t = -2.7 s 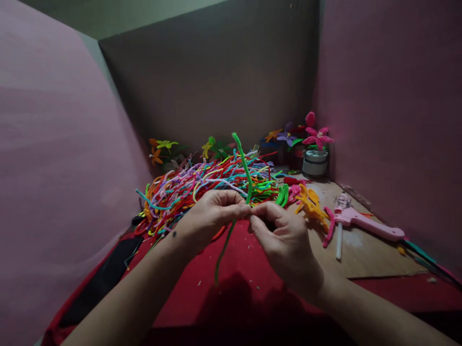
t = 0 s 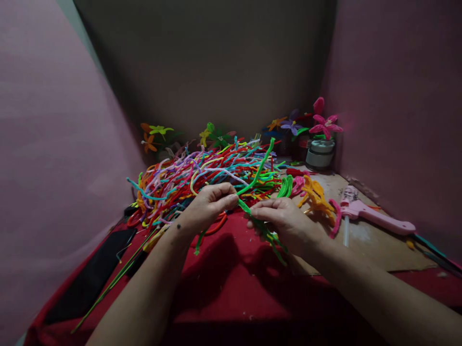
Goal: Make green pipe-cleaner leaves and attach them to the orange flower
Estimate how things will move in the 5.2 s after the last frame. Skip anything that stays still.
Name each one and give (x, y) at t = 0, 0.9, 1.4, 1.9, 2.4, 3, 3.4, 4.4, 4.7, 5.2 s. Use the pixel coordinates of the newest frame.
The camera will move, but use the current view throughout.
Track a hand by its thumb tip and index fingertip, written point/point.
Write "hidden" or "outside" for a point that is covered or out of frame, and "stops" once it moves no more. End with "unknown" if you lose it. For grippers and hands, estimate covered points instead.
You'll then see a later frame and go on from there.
green pipe-cleaner leaf: (243, 205) (245, 208) (247, 210) (247, 205) (250, 212) (259, 224) (259, 228) (258, 234) (256, 234) (252, 227)
left hand: (240, 198)/(235, 206) (244, 207)/(238, 214) (244, 200)/(238, 208) (242, 198)/(242, 204) (247, 202)/(249, 207) (252, 203)/(252, 207) (249, 199)/(248, 202) (248, 203)/(246, 203) (248, 201)/(243, 207) (245, 196)/(243, 203)
right hand: (252, 216)/(251, 223) (256, 208)/(247, 207) (253, 208)/(254, 217) (247, 206)/(245, 212) (250, 208)/(252, 215) (248, 215)/(249, 221) (249, 220)/(250, 227) (247, 226)/(248, 235) stops

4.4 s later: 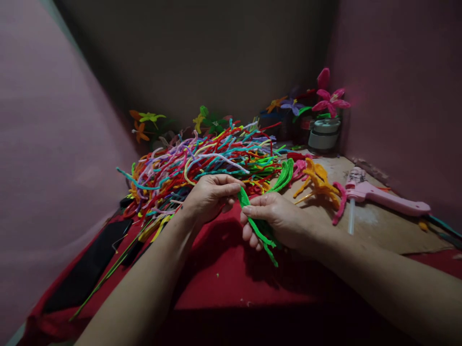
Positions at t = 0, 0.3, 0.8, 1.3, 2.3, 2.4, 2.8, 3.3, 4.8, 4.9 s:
green pipe-cleaner leaf: (254, 220) (252, 220) (247, 212) (245, 203) (244, 197) (244, 196) (242, 197) (241, 198) (243, 194) (243, 193)
left hand: (242, 187)/(241, 188) (242, 185)/(237, 192) (239, 180)/(237, 188) (246, 184)/(231, 199) (246, 184)/(238, 195) (246, 185)/(240, 193) (235, 177)/(231, 186) (235, 180)/(226, 190) (244, 184)/(236, 195) (248, 188)/(242, 196)

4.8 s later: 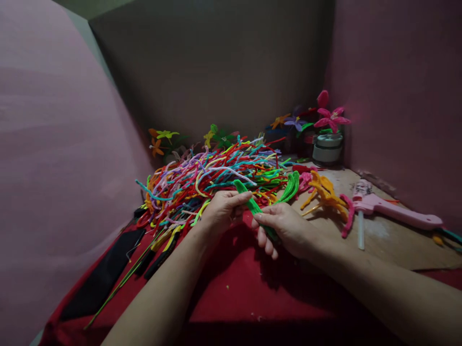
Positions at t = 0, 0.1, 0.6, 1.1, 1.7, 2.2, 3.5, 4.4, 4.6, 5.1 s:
green pipe-cleaner leaf: (253, 205) (252, 203) (248, 201) (249, 201) (247, 202) (246, 202) (255, 224) (262, 227) (260, 227) (253, 220)
left hand: (253, 195)/(246, 205) (257, 199)/(252, 207) (254, 195)/(245, 204) (237, 182)/(236, 186) (235, 184)/(235, 188) (234, 182)/(233, 189) (253, 222)/(258, 229) (254, 224)/(255, 231) (254, 224)/(255, 230) (254, 209)/(260, 208)
right hand: (254, 220)/(253, 228) (254, 218)/(254, 227) (255, 216)/(253, 223) (256, 217)/(254, 224) (254, 219)/(253, 227) (257, 219)/(255, 225) (259, 231)/(259, 241) (260, 225)/(269, 246) (259, 226)/(264, 242) (264, 229)/(267, 238)

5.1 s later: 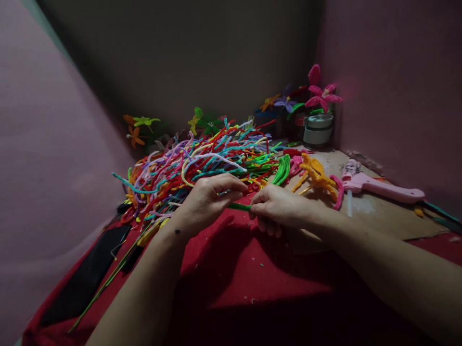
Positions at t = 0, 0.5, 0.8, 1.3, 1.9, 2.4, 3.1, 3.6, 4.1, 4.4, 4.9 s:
green pipe-cleaner leaf: (243, 207) (251, 207) (252, 207) (234, 195) (231, 199) (249, 194) (242, 180) (251, 188) (259, 196) (257, 193) (245, 176)
left hand: (243, 195)/(250, 194) (244, 212)/(243, 223) (248, 211)/(250, 221) (246, 190)/(244, 199) (245, 188)/(243, 194) (249, 201)/(254, 210) (242, 186)/(246, 193) (240, 196)/(245, 202) (248, 199)/(254, 205) (245, 199)/(252, 205) (237, 202)/(248, 208)
right hand: (255, 215)/(257, 224) (256, 214)/(261, 223) (250, 211)/(262, 222) (253, 177)/(256, 181) (253, 189)/(253, 194) (251, 190)/(252, 195) (250, 184)/(252, 187) (250, 193)/(250, 198) (262, 193)/(261, 195) (259, 184)/(256, 186) (264, 199)/(258, 205)

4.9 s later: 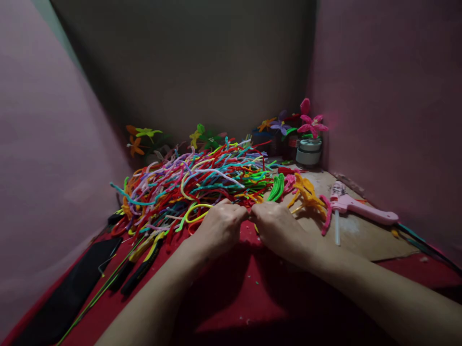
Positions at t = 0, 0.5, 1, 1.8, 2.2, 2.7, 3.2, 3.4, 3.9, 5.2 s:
green pipe-cleaner leaf: (245, 195) (235, 180) (233, 201) (229, 207) (235, 201) (235, 204) (235, 208) (234, 207) (235, 200) (239, 198)
left hand: (236, 219)/(245, 225) (214, 179)/(210, 168) (244, 200)/(237, 215) (219, 184)/(220, 194) (240, 198)/(239, 201) (237, 196)/(233, 204) (230, 192)/(228, 198) (217, 181)/(218, 186) (239, 199)/(236, 204) (225, 186)/(224, 189)
right hand: (261, 217)/(255, 222) (256, 194)/(255, 201) (243, 218)/(242, 225) (237, 225)/(245, 233) (240, 218)/(248, 229) (241, 224)/(247, 231) (242, 226)/(249, 232) (242, 226)/(250, 233) (245, 205)/(250, 221) (242, 216)/(247, 228)

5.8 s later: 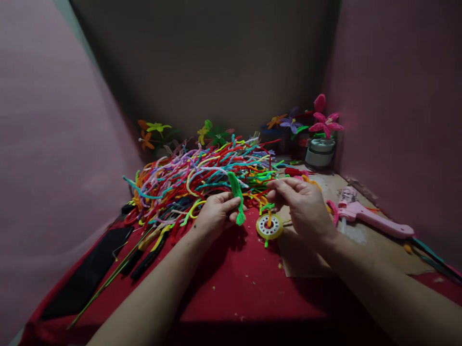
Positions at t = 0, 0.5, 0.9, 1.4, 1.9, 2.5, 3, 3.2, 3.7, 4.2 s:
green pipe-cleaner leaf: (237, 197) (266, 193) (265, 188) (273, 191) (268, 191) (265, 188) (265, 189) (266, 193) (270, 190) (270, 190)
left hand: (244, 198)/(243, 203) (265, 194)/(261, 196) (266, 198)/(263, 195) (271, 205)/(266, 196) (270, 205)/(265, 196) (270, 206)/(264, 198) (267, 201)/(261, 198) (260, 194)/(256, 194) (268, 205)/(267, 204) (277, 220)/(270, 206)
right hand: (275, 182)/(268, 188) (265, 240)/(261, 245) (259, 248)/(256, 254) (255, 248)/(256, 255) (255, 249)/(256, 256) (257, 252)/(259, 261) (257, 256)/(261, 263) (258, 256)/(260, 264) (256, 270)/(263, 275) (300, 217)/(300, 225)

